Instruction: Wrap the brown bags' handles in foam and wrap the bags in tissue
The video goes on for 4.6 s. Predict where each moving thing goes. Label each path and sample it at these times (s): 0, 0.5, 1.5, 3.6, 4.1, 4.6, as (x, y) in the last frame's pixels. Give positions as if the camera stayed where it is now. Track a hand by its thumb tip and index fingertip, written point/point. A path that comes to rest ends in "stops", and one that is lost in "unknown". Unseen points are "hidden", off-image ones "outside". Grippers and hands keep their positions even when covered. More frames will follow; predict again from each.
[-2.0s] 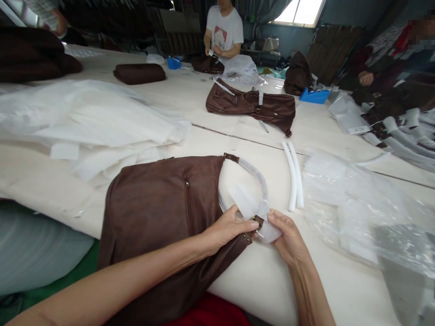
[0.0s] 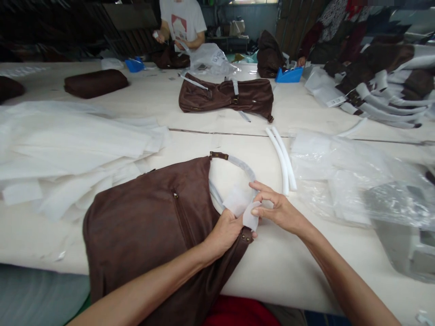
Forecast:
brown leather shoulder bag: (158, 234) (162, 227) (159, 236) hidden hidden (175, 204)
small white foam wrap piece: (245, 206) (241, 209) (252, 225) hidden hidden (250, 225)
piece of clear tape: hidden hidden hidden outside outside (373, 249)
left hand: (259, 214)/(259, 209) (251, 217)/(252, 216) (249, 227)/(250, 225) unknown
right hand: (252, 211)/(256, 213) (250, 211)/(251, 205) (255, 220)/(245, 228) outside outside unknown

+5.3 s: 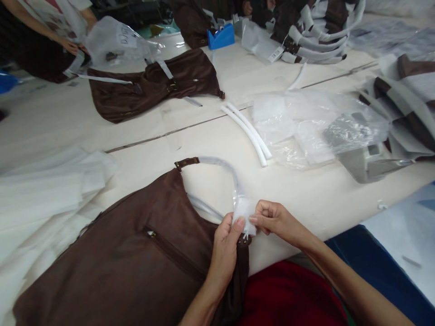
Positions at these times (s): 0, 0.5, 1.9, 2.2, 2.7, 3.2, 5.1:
brown leather shoulder bag: (139, 263) (147, 255) (143, 284) (143, 277) (162, 270) (178, 232) (197, 248)
small white foam wrap piece: (244, 216) (242, 216) (253, 223) (254, 221) (259, 188) (259, 180) hidden
left hand: (242, 218)/(247, 220) (240, 219)/(244, 222) (227, 229)/(233, 221) (260, 253)/(253, 251) (225, 223)/(227, 216) (188, 152)/(180, 158) (192, 174)/(202, 171)
right hand: (250, 219)/(261, 224) (253, 221)/(255, 224) (251, 217)/(246, 219) (251, 224)/(246, 222) (252, 202)/(247, 202) (250, 208)/(246, 186) (276, 202)/(269, 200)

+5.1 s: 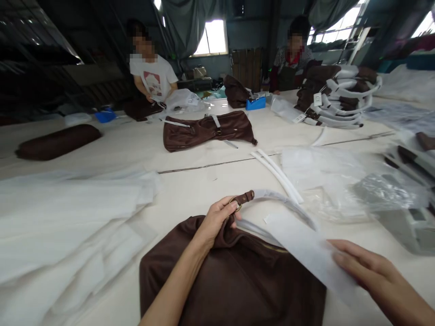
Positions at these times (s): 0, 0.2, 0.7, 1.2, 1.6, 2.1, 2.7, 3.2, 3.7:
brown leather shoulder bag: (235, 281) (232, 278) (231, 279) (223, 280) (218, 281) (215, 280) (223, 274) (217, 275) (213, 267)
small white foam wrap piece: (309, 252) (257, 226) (235, 188) (232, 206) (238, 209) (239, 213) (235, 205) (236, 205) (240, 215)
left hand: (239, 203)/(243, 202) (237, 205)/(241, 202) (237, 205)/(230, 207) (238, 205)/(239, 211) (239, 206)/(242, 206) (239, 209)/(240, 213) (236, 206)/(241, 223) (243, 215)/(247, 212) (234, 216)/(237, 211)
right hand: (317, 249)/(307, 246) (270, 226)/(262, 225) (249, 196)/(248, 195) (247, 208)/(247, 208) (260, 218)/(252, 214) (261, 222)/(253, 226) (239, 203)/(244, 206) (245, 211)/(241, 207) (246, 208)/(239, 212)

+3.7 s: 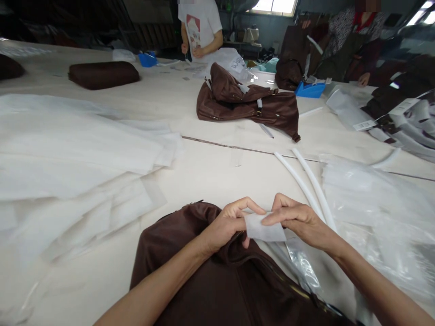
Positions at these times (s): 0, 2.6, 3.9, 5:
brown leather shoulder bag: (217, 276) (246, 273) (249, 286) (253, 281)
small white foam wrap piece: (264, 226) (272, 210) (268, 212) (266, 211)
piece of clear tape: hidden outside (273, 220) hidden
left hand: (257, 225)/(261, 218) (280, 214)/(269, 215) (271, 212)/(265, 219) (277, 216)/(274, 205)
right hand: (275, 222)/(265, 224) outside (275, 222)/(272, 230) (263, 211)/(262, 224)

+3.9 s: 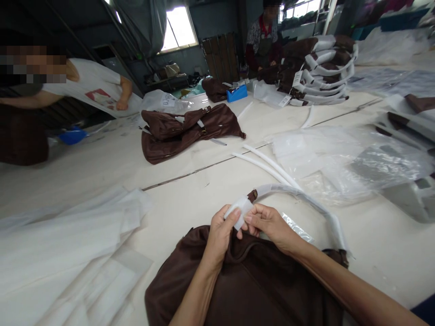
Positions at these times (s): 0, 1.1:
left hand: (240, 210)/(241, 219) (246, 210)/(247, 201)

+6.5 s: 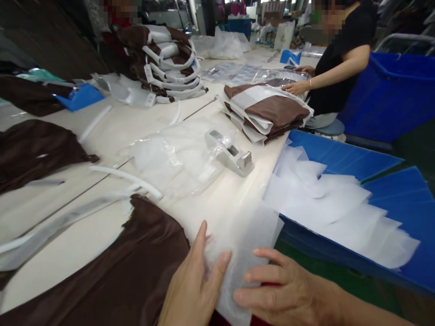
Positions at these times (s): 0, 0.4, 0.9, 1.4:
long white tissue sheet: (241, 254) (173, 238) (154, 244) (111, 266)
left hand: (222, 256)/(206, 228) (122, 263)/(128, 249) unknown
right hand: (265, 320)/(252, 319) (247, 275)/(235, 215) (240, 248)/(204, 221) (224, 201)/(220, 203)

